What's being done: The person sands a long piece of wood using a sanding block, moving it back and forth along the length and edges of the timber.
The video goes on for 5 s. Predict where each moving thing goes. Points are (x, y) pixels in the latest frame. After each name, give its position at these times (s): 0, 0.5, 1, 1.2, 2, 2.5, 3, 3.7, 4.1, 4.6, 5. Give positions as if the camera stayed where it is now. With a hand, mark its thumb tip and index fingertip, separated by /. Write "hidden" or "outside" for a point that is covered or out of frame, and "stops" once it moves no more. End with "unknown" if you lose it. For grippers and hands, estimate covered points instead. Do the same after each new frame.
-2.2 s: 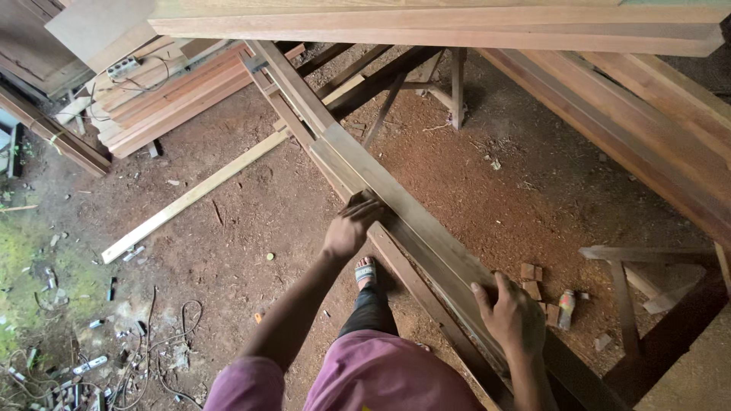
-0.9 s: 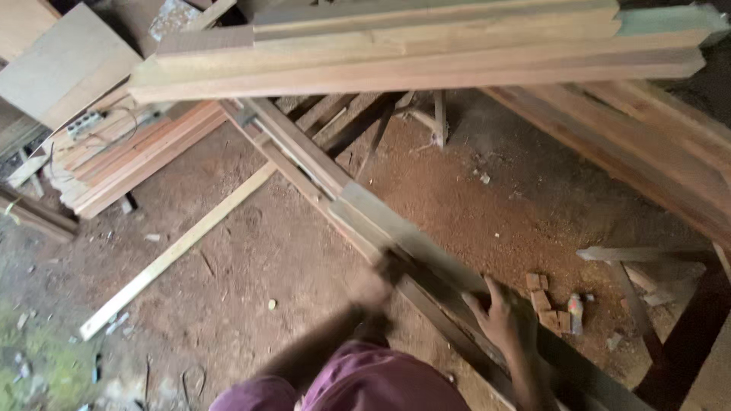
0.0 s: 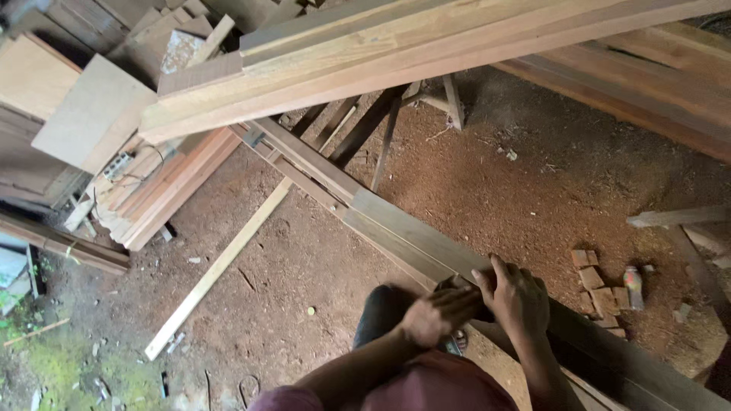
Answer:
dark sanding block: (459, 293) (427, 273) (443, 279) (392, 258) (409, 258) (373, 237) (384, 243) (383, 239) (421, 262) (392, 243) (358, 221)
left hand: (465, 317)/(480, 304) (422, 285)/(435, 269) (433, 296)/(449, 283) (385, 265)/(397, 246) (395, 258)/(417, 249) (374, 247)/(388, 228) (376, 266)/(387, 243) (376, 249)/(382, 243) (424, 270)/(430, 252) (395, 250)/(400, 229) (362, 218)/(358, 202)
right hand: (476, 274)/(497, 255) (477, 269)/(496, 255) (470, 272)/(485, 240) (466, 282)/(471, 245) (476, 278)/(474, 249) (477, 282)/(479, 251) (476, 287)/(483, 251) (472, 287)/(480, 250) (467, 283)/(476, 244) stops

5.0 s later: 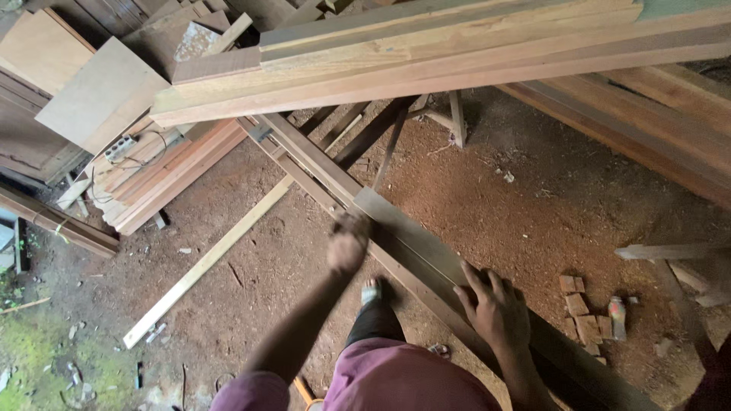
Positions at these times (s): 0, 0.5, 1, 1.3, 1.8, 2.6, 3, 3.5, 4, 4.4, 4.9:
dark sanding block: (355, 224) (368, 229) (374, 205) (440, 268) (441, 253) (406, 233) (539, 313) (520, 323) (488, 318) (556, 373) (535, 380)
left hand: (360, 221)/(358, 206) (380, 243)/(384, 231) (384, 212)/(394, 211) (434, 274)/(444, 266) (442, 278)/(459, 265) (399, 232)/(404, 202) (410, 254)/(417, 214) (408, 263)/(418, 232) (418, 286)/(433, 252) (418, 283)/(433, 254) (420, 273)/(434, 255)
right hand: (458, 292)/(467, 260) (475, 293)/(486, 265) (496, 293)/(513, 279) (502, 296)/(521, 283) (504, 287)/(521, 281) (402, 247)/(430, 217) (526, 290)/(544, 302) (515, 310)/(544, 320) (470, 302)/(502, 302) (537, 345)/(581, 361) (506, 353)/(550, 363)

